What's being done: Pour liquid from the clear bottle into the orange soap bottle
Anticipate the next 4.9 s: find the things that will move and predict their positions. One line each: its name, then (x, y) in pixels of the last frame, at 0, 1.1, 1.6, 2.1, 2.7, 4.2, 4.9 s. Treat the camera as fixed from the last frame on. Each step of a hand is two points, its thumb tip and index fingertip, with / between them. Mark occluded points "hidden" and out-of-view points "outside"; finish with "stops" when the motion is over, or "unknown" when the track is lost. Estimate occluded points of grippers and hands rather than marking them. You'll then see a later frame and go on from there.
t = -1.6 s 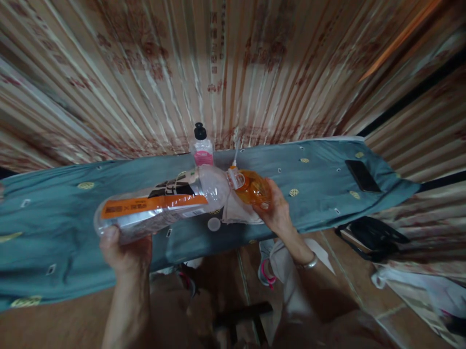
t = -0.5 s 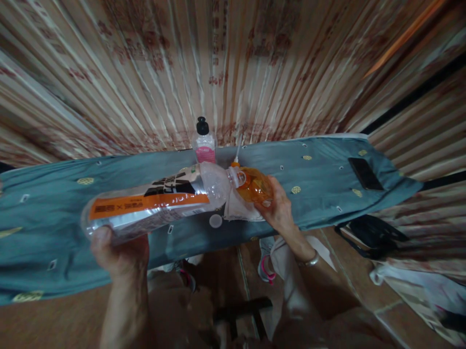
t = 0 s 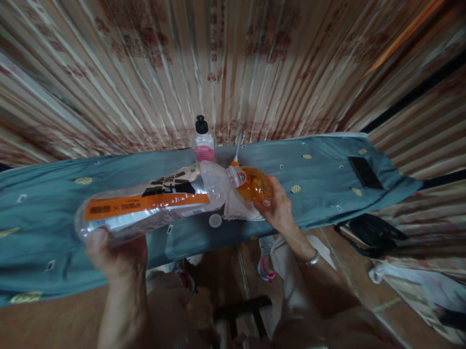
left hand: (110, 224)/(114, 206) (111, 225)/(119, 214) (109, 225)/(115, 207) (107, 225)/(115, 204) (108, 226)/(113, 202) (110, 226)/(117, 208) (108, 227)/(115, 206)

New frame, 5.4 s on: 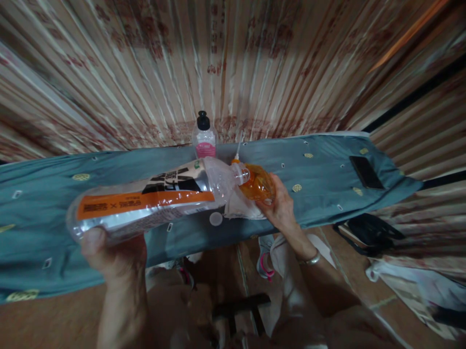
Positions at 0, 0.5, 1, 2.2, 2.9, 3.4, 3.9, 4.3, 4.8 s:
left hand: (107, 224)/(109, 197) (106, 223)/(116, 205) (106, 224)/(113, 202) (104, 226)/(109, 202) (106, 225)/(113, 200) (104, 224)/(111, 200) (105, 225)/(114, 204) (104, 226)/(107, 194) (107, 224)/(109, 199)

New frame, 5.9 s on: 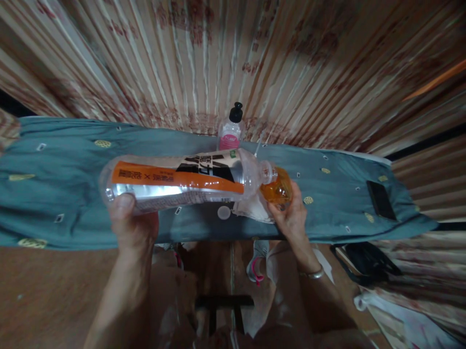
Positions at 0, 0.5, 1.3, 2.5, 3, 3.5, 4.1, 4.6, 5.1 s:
left hand: (136, 192)/(134, 168) (136, 194)/(132, 173) (138, 192)/(122, 158) (139, 191)/(138, 169) (135, 190)/(129, 165) (136, 193)/(131, 166) (135, 192)/(129, 166) (138, 194)/(129, 167) (137, 191)/(138, 176)

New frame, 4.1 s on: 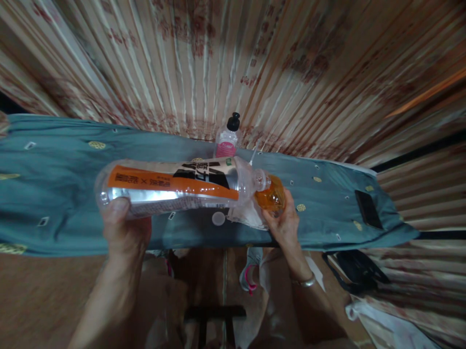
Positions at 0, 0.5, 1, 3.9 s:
left hand: (131, 196)/(126, 170) (134, 198)/(126, 171) (133, 195)/(134, 180) (131, 196)/(134, 179)

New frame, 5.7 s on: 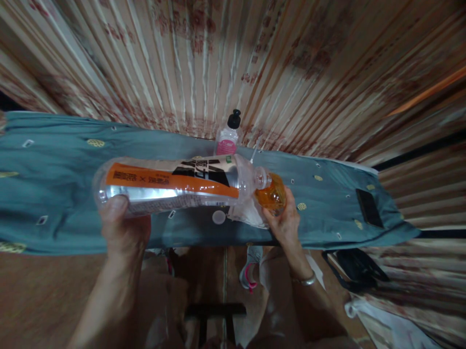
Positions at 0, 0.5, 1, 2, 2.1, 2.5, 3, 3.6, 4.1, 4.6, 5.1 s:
left hand: (131, 193)/(128, 169) (131, 192)/(132, 181) (130, 190)/(132, 168) (131, 193)/(130, 177) (131, 194)/(132, 181) (130, 196)/(119, 168) (128, 194)/(123, 175) (127, 194)/(123, 177) (128, 191)/(133, 182) (133, 190)/(124, 157) (129, 191)/(105, 149)

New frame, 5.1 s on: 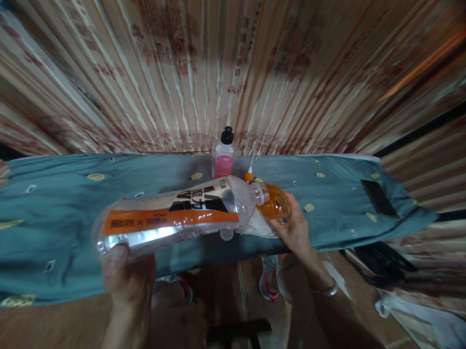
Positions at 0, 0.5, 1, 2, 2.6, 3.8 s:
left hand: (132, 232)/(105, 191) (131, 233)/(116, 197) (132, 235)/(131, 219) (132, 236)/(135, 226) (130, 236)/(127, 224) (132, 235)/(128, 220)

